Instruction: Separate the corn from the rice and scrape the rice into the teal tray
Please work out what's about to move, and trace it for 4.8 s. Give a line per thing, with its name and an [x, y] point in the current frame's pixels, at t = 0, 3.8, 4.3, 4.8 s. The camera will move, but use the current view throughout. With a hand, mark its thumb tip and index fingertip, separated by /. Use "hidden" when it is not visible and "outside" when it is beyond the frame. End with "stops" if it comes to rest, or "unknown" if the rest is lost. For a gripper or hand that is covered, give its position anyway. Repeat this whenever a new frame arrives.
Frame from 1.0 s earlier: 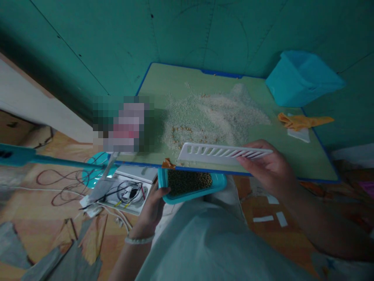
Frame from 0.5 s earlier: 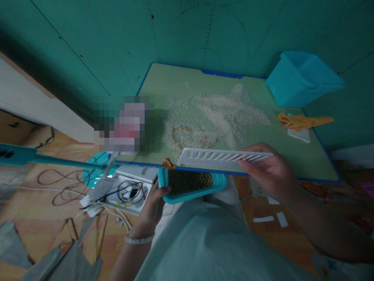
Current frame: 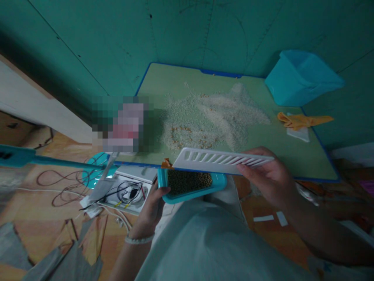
white slotted plastic scraper: [221, 161] hidden hidden [258, 163]
shallow teal tray with kernels: [192, 184] [201, 185] stops
left hand: [170, 187]/[172, 171] [180, 186]/[182, 172] stops

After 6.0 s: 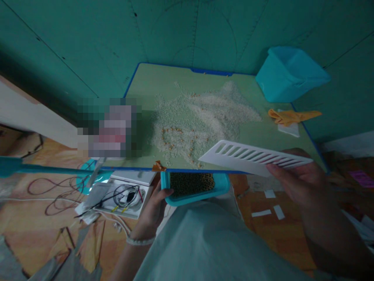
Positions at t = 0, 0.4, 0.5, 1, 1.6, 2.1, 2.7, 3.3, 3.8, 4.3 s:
white slotted plastic scraper: [252, 158] [252, 166] [253, 166] [250, 155] [239, 161] [237, 162] [237, 154] [238, 154] [235, 157] [231, 160]
right hand: [263, 163]/[269, 159] [263, 168]/[265, 166] [263, 169]/[264, 166] [260, 163]/[263, 156] [250, 167]/[250, 163] [250, 166]/[249, 163] [248, 160]/[250, 157] [250, 162]/[252, 159] [246, 164]/[247, 159] [243, 166]/[242, 163]

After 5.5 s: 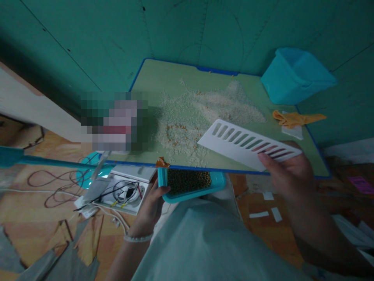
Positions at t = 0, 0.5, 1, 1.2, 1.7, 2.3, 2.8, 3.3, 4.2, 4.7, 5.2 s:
white slotted plastic scraper: hidden [245, 152] [243, 155] [245, 154] [237, 158] [237, 162] [233, 157] [236, 151] [230, 161] [206, 154] [211, 159]
shallow teal tray with kernels: [191, 183] [191, 183] [191, 182] [191, 182] [191, 183] [191, 182] [191, 182] [190, 182] [185, 182] stops

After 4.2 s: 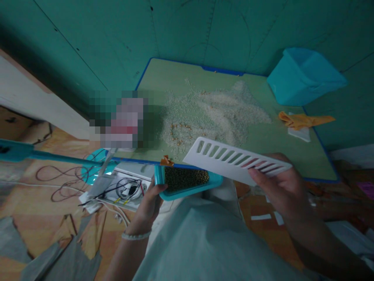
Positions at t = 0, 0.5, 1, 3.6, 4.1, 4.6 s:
white slotted plastic scraper: [235, 161] [211, 153] [216, 158] [269, 122] hidden hidden
shallow teal tray with kernels: [188, 180] [186, 180] [186, 180] [195, 183] [198, 183] [200, 183]
left hand: [167, 185]/[170, 170] [166, 185]/[169, 171] [166, 185]/[169, 170] [172, 184]/[175, 171] [176, 183]/[178, 169] [179, 183]/[182, 170]
right hand: [248, 169]/[250, 163] [226, 160]/[227, 158] [231, 166]/[230, 162] [282, 127]/[289, 120] unknown

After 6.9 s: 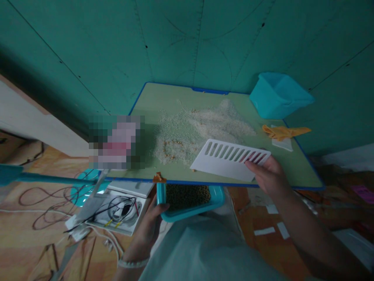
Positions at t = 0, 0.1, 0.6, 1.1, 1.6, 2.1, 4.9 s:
white slotted plastic scraper: [229, 159] [228, 162] [210, 141] [192, 146] [197, 152] [202, 155] [214, 159]
shallow teal tray with kernels: [190, 199] [190, 199] [187, 199] [181, 198] [182, 198] [183, 198] hidden
left hand: [169, 202]/[170, 187] [169, 202]/[171, 188] [165, 202]/[168, 186] [160, 204]/[162, 185] stops
right hand: [244, 161]/[245, 156] [243, 163]/[244, 159] [224, 145]/[226, 141] [203, 144]/[207, 139] [210, 151]/[212, 147] [215, 153]/[216, 148] [230, 158]/[231, 154]

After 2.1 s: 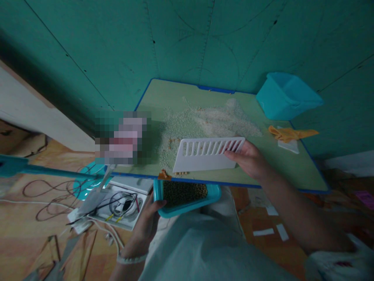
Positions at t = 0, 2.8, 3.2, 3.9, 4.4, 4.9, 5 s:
white slotted plastic scraper: [207, 154] [220, 158] [226, 162] [217, 155] [216, 160] [217, 159] [218, 156]
right hand: [222, 152]/[223, 147] [237, 157]/[237, 153] [242, 161]/[243, 158] [233, 156]/[235, 153] [232, 159]/[233, 157] [234, 159]/[235, 156] [234, 158]/[235, 154]

